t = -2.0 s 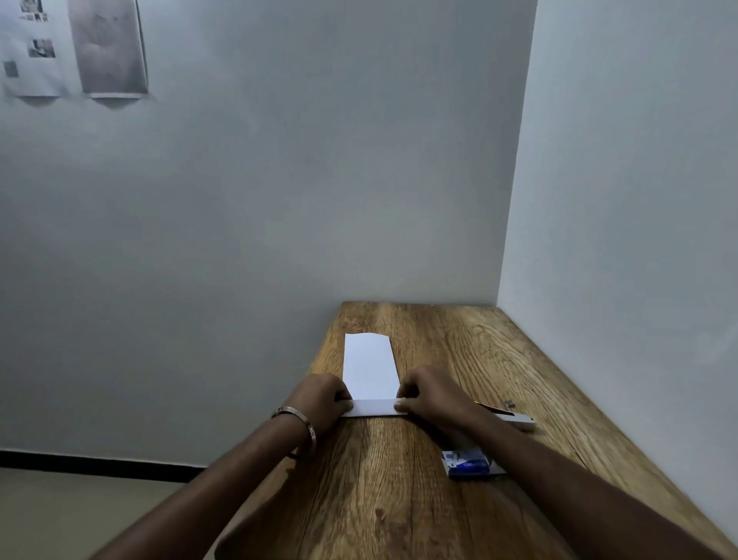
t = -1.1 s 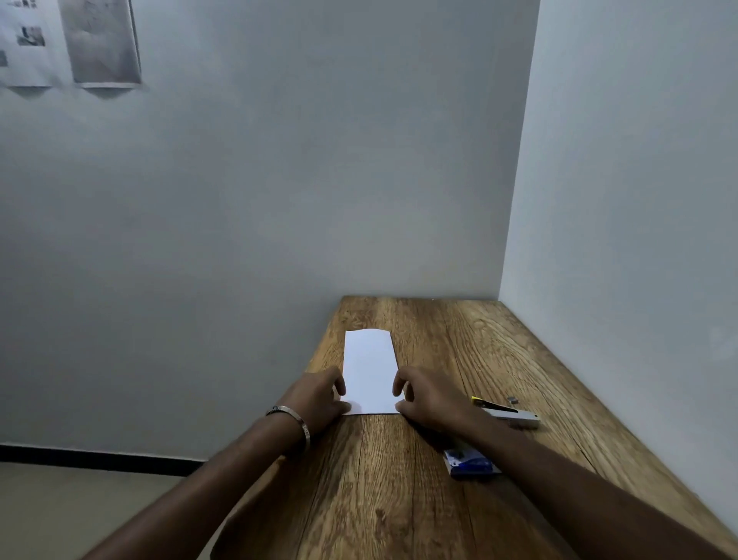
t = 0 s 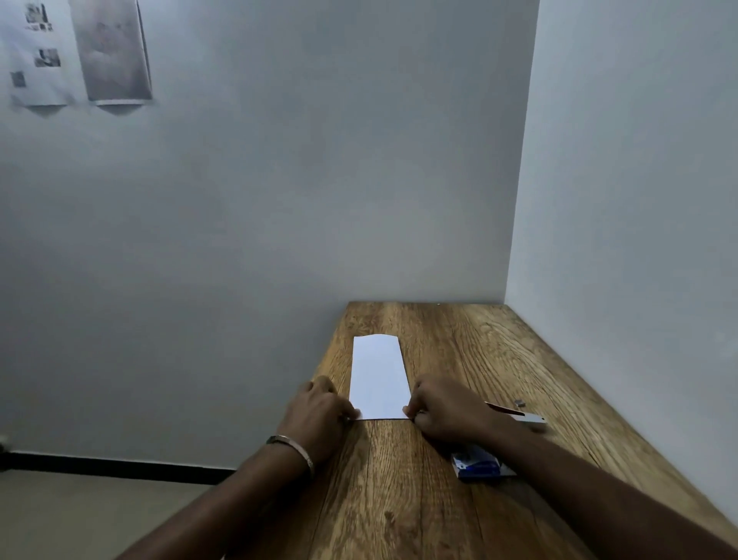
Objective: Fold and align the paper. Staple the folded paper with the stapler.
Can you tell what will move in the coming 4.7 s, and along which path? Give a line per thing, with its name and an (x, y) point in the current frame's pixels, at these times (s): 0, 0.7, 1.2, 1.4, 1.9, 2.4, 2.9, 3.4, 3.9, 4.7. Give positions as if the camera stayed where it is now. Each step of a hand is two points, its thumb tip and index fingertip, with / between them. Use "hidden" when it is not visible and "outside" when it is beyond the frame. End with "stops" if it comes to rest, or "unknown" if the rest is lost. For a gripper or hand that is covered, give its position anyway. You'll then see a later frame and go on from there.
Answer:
folded white paper: (378, 378) (374, 380) (381, 381) (378, 380) (383, 374) (371, 347) (378, 363) (383, 377) (375, 375) (369, 374)
yellow and silver stapler: (515, 417) (515, 417) (515, 417) (515, 417) (515, 417) (515, 417) (515, 417) (502, 420) (456, 395) (428, 406)
left hand: (348, 409)/(362, 402) (363, 407)/(348, 410) (363, 416)/(356, 412) (362, 416)/(355, 412) (362, 417)/(357, 412) (369, 404)/(339, 388) (380, 410)/(377, 407) stops
right hand: (413, 413)/(404, 411) (401, 411)/(402, 405) (408, 413)/(409, 401) (408, 412)/(414, 399) (412, 409)/(415, 395) (411, 383)/(411, 369) (459, 376)/(459, 368) (492, 426)/(489, 409) (438, 354)/(427, 393) (397, 381)/(400, 400)

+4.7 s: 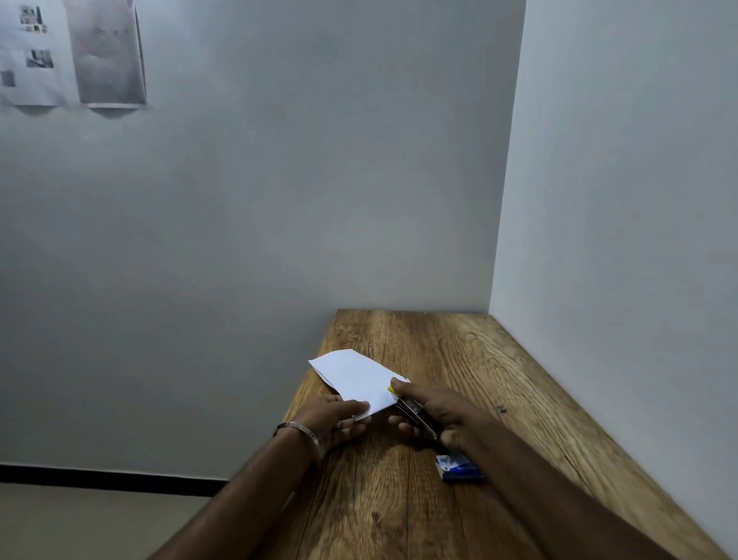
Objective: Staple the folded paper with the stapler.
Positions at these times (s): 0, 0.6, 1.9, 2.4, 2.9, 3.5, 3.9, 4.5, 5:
folded white paper: (357, 380) (360, 381) (361, 383) (360, 382) (362, 384) (361, 386) (363, 390) (358, 361) (354, 337)
yellow and silver stapler: (415, 410) (415, 412) (469, 407) (472, 420) (477, 426) stops
left hand: (371, 412)/(363, 409) (371, 413)/(364, 410) (368, 413)/(363, 408) (368, 413)/(364, 410) (370, 414)/(366, 409) (350, 415)/(329, 386) (346, 412)/(347, 414) (348, 402)/(337, 387) (346, 370)/(336, 358)
right hand: (385, 387)/(388, 406) (386, 390)/(390, 410) (460, 425)/(458, 396) (464, 432)/(462, 406) (418, 386)/(419, 366) (390, 417)/(387, 411) (386, 422)/(384, 417) (372, 403)/(372, 383) (365, 373)/(366, 354)

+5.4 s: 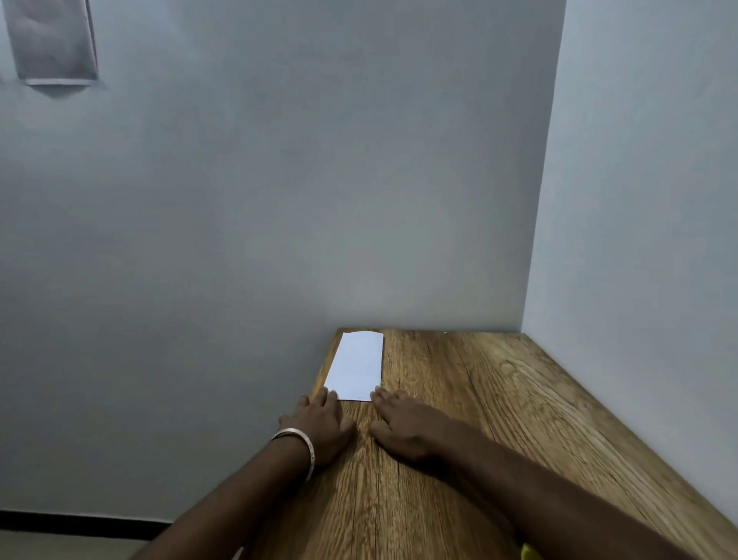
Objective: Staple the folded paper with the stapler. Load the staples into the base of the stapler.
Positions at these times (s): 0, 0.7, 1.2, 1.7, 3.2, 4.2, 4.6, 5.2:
left hand: (350, 414)/(334, 391) (356, 419)/(331, 387) (375, 474)/(353, 452) outside outside outside stops
right hand: (367, 421)/(372, 389) (369, 425)/(383, 389) (397, 482)/(407, 437) outside (586, 510)/(578, 501) outside outside outside

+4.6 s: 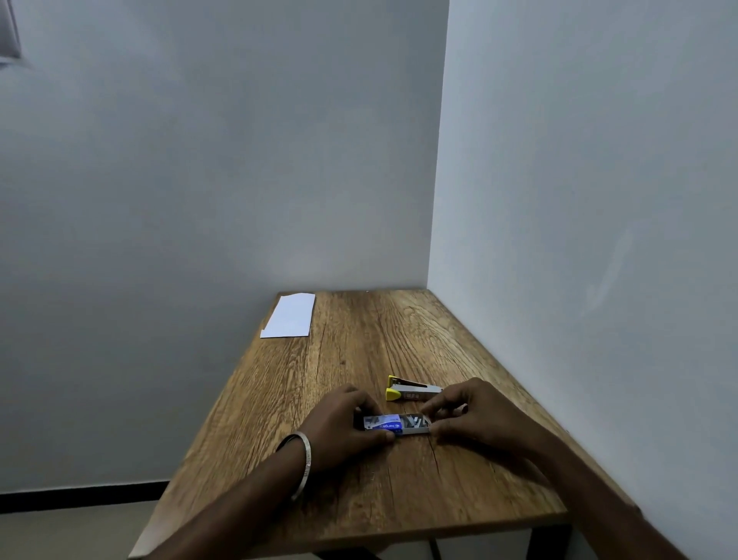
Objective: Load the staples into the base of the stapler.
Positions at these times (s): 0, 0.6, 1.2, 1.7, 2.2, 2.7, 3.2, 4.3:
right hand: (426, 428)/(418, 411) (412, 426)/(404, 415) (408, 425)/(402, 414) (408, 427)/(400, 413) (412, 424)/(404, 403) (406, 427)/(398, 402) (398, 428)/(390, 401) (399, 433)/(388, 401)

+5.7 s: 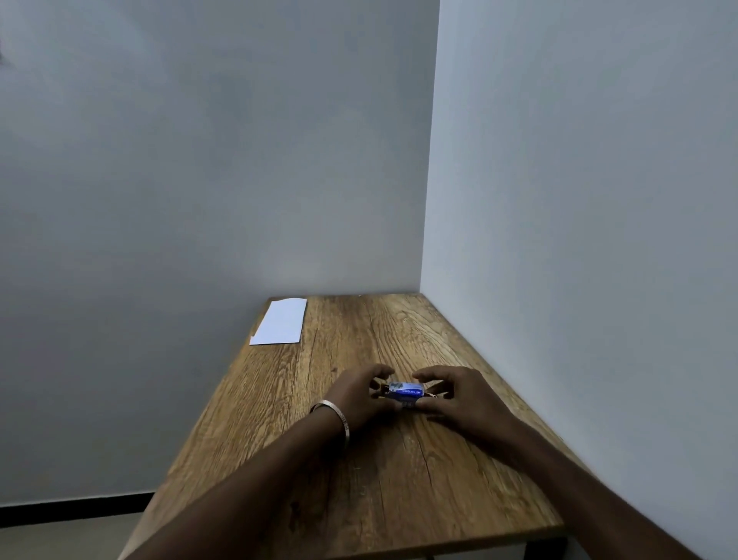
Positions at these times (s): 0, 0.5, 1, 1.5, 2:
yellow and silver stapler: (408, 400) (408, 387) (401, 347) (394, 315) (388, 303)
blue and white staple box: (405, 390) (406, 380) (400, 351) (396, 322) (390, 307)
left hand: (397, 403)/(393, 368) (391, 394)/(388, 375) (390, 361)/(385, 349) (389, 330)/(383, 322) (383, 313)/(379, 308)
right hand: (414, 402)/(411, 377) (418, 389)/(412, 375) (412, 359)/(407, 347) (407, 328)/(403, 319) (401, 311)/(397, 307)

